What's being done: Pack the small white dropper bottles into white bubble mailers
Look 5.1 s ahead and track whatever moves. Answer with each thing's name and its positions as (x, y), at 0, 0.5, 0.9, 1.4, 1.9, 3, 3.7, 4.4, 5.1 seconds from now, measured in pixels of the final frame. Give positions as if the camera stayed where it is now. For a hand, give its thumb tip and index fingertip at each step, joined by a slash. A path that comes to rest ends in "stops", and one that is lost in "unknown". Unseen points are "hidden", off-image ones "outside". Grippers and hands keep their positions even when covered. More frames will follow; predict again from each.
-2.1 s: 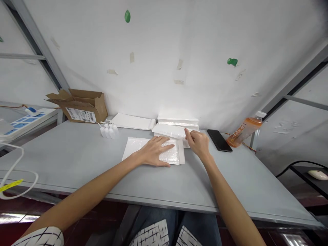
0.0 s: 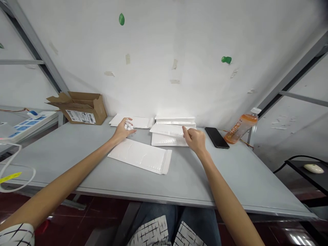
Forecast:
white bubble mailer: (140, 156) (140, 158) (141, 157) (136, 162) (139, 162) (140, 162) (140, 162) (138, 162) (138, 159)
bunch of small white dropper bottles: (129, 126) (135, 125) (136, 125) (138, 128) (145, 130) (139, 137) stops
small white dropper bottle: hidden hidden hidden hidden hidden (148, 140) (147, 138) (172, 156) (168, 157)
left hand: (137, 130)/(132, 121) (141, 131)/(138, 122) (141, 130)/(138, 123) (141, 130)/(140, 126) (150, 135)/(145, 122) (127, 119)/(126, 123) (129, 118)/(128, 124) (158, 165)/(158, 162) (160, 153)/(160, 155)
right hand: (184, 126)/(186, 140) (144, 177)/(151, 163) (146, 173)/(148, 165) (146, 176)/(145, 171) (146, 176)/(146, 168) (147, 142)/(146, 139) (148, 136)/(148, 135) (176, 158)/(177, 159) (170, 160)/(170, 158)

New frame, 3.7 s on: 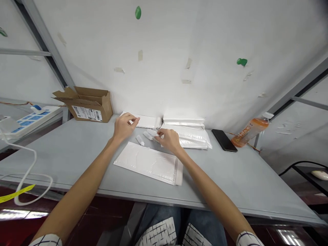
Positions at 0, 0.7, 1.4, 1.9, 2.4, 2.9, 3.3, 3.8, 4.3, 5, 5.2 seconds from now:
small white dropper bottle: (155, 138) (183, 158) (179, 158) (178, 159) (179, 158) hidden hidden hidden hidden hidden hidden
left hand: (139, 117)/(137, 123) (169, 166)/(167, 163) (170, 154)/(170, 156) (171, 153)/(170, 156) (171, 152)/(171, 155) (171, 151)/(170, 152) (171, 152)/(171, 154) (171, 152)/(171, 155) stops
right hand: (157, 136)/(157, 136) (189, 160)/(189, 162) (182, 162)/(180, 160) (181, 159)/(179, 159) (182, 159)/(181, 160) (177, 159)/(177, 159) (176, 161)/(174, 162) (176, 162)/(177, 161) (174, 161)/(179, 162) stops

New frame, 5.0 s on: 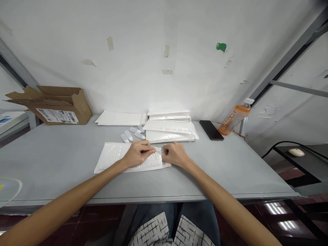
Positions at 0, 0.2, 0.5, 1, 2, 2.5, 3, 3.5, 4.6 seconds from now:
small white dropper bottle: hidden hidden hidden (130, 138) (137, 133) (161, 140) (168, 141) (167, 146) hidden
left hand: (156, 150)/(156, 153) (155, 150)/(156, 153) (155, 150)/(156, 153) (131, 135)/(135, 136) (140, 135)/(137, 132) (163, 143)/(160, 141) (161, 145)/(156, 144) (143, 167)/(150, 148) (148, 164)/(149, 152)
right hand: (161, 155)/(167, 157) (160, 155)/(166, 158) (160, 156)/(166, 158) (164, 155)/(170, 156) (168, 140)/(175, 148) (168, 140)/(168, 142) (176, 138)/(176, 142) (171, 146)/(171, 149) (163, 154)/(161, 157)

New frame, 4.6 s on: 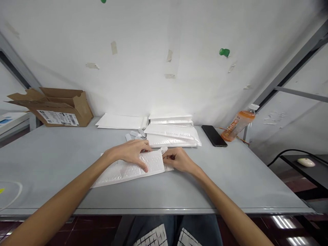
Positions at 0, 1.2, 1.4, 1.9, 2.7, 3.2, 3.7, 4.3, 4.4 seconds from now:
white bubble mailer: (133, 168) (134, 163) (136, 161) (137, 157) (139, 157) (140, 157) (143, 154) (145, 148) (146, 148)
left hand: (148, 171)/(150, 158) (152, 167)/(150, 157) (154, 166)/(151, 157) (154, 164)/(157, 152) (157, 162)/(160, 149) (157, 163)/(162, 150) (158, 154)/(160, 145) (156, 139)/(157, 130) (156, 138)/(156, 131)
right hand: (163, 160)/(161, 163) (166, 159)/(167, 165) (167, 158)/(166, 162) (167, 157)/(168, 161) (171, 155)/(171, 158) (172, 156)/(172, 158) (174, 139)/(179, 149) (174, 138)/(178, 146) (176, 136)/(175, 142)

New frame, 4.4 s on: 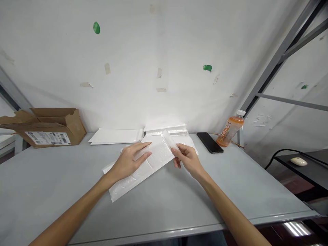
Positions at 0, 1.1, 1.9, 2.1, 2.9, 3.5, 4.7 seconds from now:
white bubble mailer: (141, 165) (142, 191) (161, 142) (170, 135) (170, 139) (168, 140) (166, 139)
left hand: (151, 152)/(152, 144) (141, 148)/(144, 145) (136, 138)/(147, 139) (142, 144)/(145, 139) (149, 150)/(151, 138) (150, 151)/(149, 135) (110, 140)/(113, 139)
right hand: (172, 148)/(171, 154) (158, 143)/(154, 146) (187, 129)/(187, 128) (191, 130)/(192, 128) (196, 142)/(186, 136) (184, 136)/(181, 135) (190, 130)/(186, 133)

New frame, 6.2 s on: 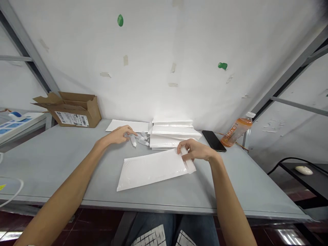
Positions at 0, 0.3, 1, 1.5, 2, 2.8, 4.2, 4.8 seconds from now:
white bubble mailer: (155, 169) (150, 169) (151, 170) (151, 170) (152, 169) (152, 169) (145, 160) (135, 170)
small white dropper bottle: (133, 140) (132, 141) (159, 146) (169, 154) (182, 157) (181, 162) hidden hidden
left hand: (129, 138)/(136, 136) (132, 143)/(134, 141) (161, 151)/(160, 147) (165, 151)/(164, 142) (169, 183)/(165, 160) (170, 175)/(168, 161) (161, 169)/(162, 158) (144, 142)/(145, 141)
right hand: (182, 159)/(179, 155) (177, 168)/(179, 163) (162, 143)/(161, 146) (173, 150)/(173, 152) (184, 159)/(185, 157) (185, 165)/(186, 162) (171, 164)/(170, 165) (167, 163)/(165, 163)

